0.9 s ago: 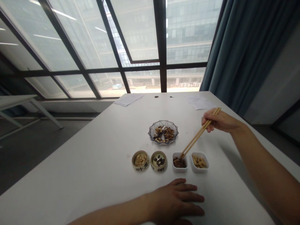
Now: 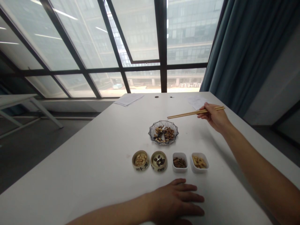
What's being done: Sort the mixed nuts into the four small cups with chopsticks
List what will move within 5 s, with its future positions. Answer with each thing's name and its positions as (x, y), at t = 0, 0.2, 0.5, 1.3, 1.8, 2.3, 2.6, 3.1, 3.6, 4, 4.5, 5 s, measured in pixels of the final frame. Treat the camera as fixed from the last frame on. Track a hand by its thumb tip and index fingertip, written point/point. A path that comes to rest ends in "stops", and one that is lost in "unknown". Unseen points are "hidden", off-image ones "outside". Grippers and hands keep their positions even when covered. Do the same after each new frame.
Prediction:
pair of wooden chopsticks: (196, 112) (191, 116) (183, 122) (178, 128) (183, 123) (211, 118) (221, 130) (218, 126) (199, 115) (189, 121) (186, 125) (189, 123)
tan nut: hidden hidden hidden hidden hidden (184, 133) (202, 154) hidden hidden hidden hidden hidden
right hand: (204, 102)/(201, 109) (197, 106)/(193, 113) (183, 116)/(182, 121) (178, 122)/(177, 127) (184, 116)/(183, 121) (217, 106)/(214, 112) (225, 115)/(222, 122) (223, 112)/(222, 117) (207, 104)/(205, 111) (193, 112)/(191, 118) (188, 117)/(187, 123) (192, 112)/(191, 120)

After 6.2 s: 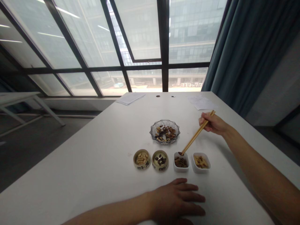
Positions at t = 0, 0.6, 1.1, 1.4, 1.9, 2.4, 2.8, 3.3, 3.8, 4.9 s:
pair of wooden chopsticks: (198, 132) (197, 131) (196, 130) (196, 121) (195, 117) (189, 123) (187, 125) (186, 126) (192, 120) (193, 134)
right hand: (203, 114)/(202, 123) (202, 114)/(202, 121) (202, 114)/(202, 121) (205, 108)/(204, 115) (203, 106)/(199, 114) (191, 116)/(190, 121) (187, 118)/(187, 123) (188, 118)/(187, 123) (198, 108)/(196, 116) (199, 117)/(198, 124)

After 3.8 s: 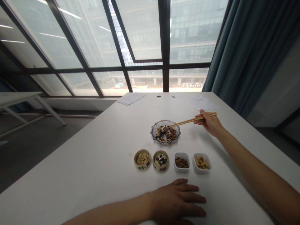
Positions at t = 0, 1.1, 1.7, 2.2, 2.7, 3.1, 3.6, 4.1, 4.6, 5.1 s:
pair of wooden chopsticks: (193, 120) (194, 135) (185, 126) (182, 131) (182, 131) (182, 128) (170, 145) (170, 144) (186, 123) (178, 132)
pale peanut: hidden hidden hidden hidden hidden (157, 136) (142, 156) hidden hidden hidden
right hand: (199, 109)/(197, 116) (199, 117)/(198, 124) (191, 116)/(188, 123) (184, 122)/(182, 128) (184, 121)/(183, 127) (186, 118)/(186, 125) (170, 134)/(168, 142) (170, 135)/(169, 142) (189, 115)/(186, 120) (179, 125)/(177, 131)

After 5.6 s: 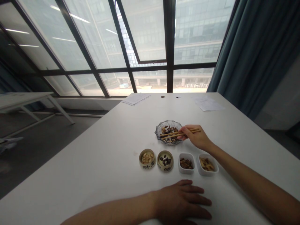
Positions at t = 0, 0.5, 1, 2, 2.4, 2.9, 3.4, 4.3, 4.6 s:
pair of wooden chopsticks: (181, 133) (180, 135) (183, 133) (191, 138) (190, 139) (191, 142) (194, 143) (191, 126) (186, 128)
small seed: hidden hidden (162, 136) (166, 156) (165, 157) hidden hidden hidden hidden
right hand: (180, 127)/(178, 132) (179, 129)/(178, 135) (184, 124)/(180, 132) (193, 124)/(191, 136) (193, 125)/(190, 136) (192, 141)/(189, 141) (197, 143)/(194, 142) (194, 116)/(192, 124) (189, 120)/(186, 126)

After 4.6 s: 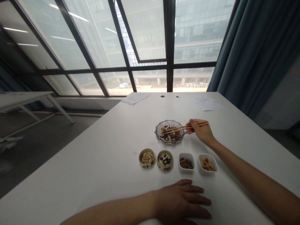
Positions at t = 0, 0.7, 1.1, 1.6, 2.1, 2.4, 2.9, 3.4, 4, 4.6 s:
pair of wooden chopsticks: (187, 128) (186, 129) (187, 128) (186, 129) (188, 128) (189, 129) (187, 131) (186, 131) (190, 125) (189, 135)
small seed: hidden hidden hidden hidden hidden hidden hidden hidden (164, 134) (165, 154)
right hand: (189, 119)/(187, 126) (188, 119)/(186, 127) (190, 119)/(188, 126) (188, 120)/(187, 127) (191, 118)/(189, 125) (190, 120)/(188, 128) (187, 123)/(186, 129) (187, 123)/(185, 130) (197, 114)/(193, 123) (195, 119)/(191, 130)

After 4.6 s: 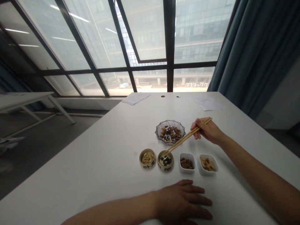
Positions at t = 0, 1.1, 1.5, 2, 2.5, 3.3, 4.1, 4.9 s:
pair of wooden chopsticks: (189, 135) (188, 127) (187, 128) (191, 125) (192, 135) (190, 136) (193, 124) (191, 127)
small seed: hidden hidden hidden (169, 128) (165, 153) (165, 154) hidden hidden
right hand: (195, 119)/(192, 130) (190, 120)/(188, 125) (189, 121)/(186, 126) (193, 116)/(191, 123) (195, 121)/(193, 129) (195, 120)/(192, 130) (201, 112)/(197, 121) (193, 119)/(191, 125)

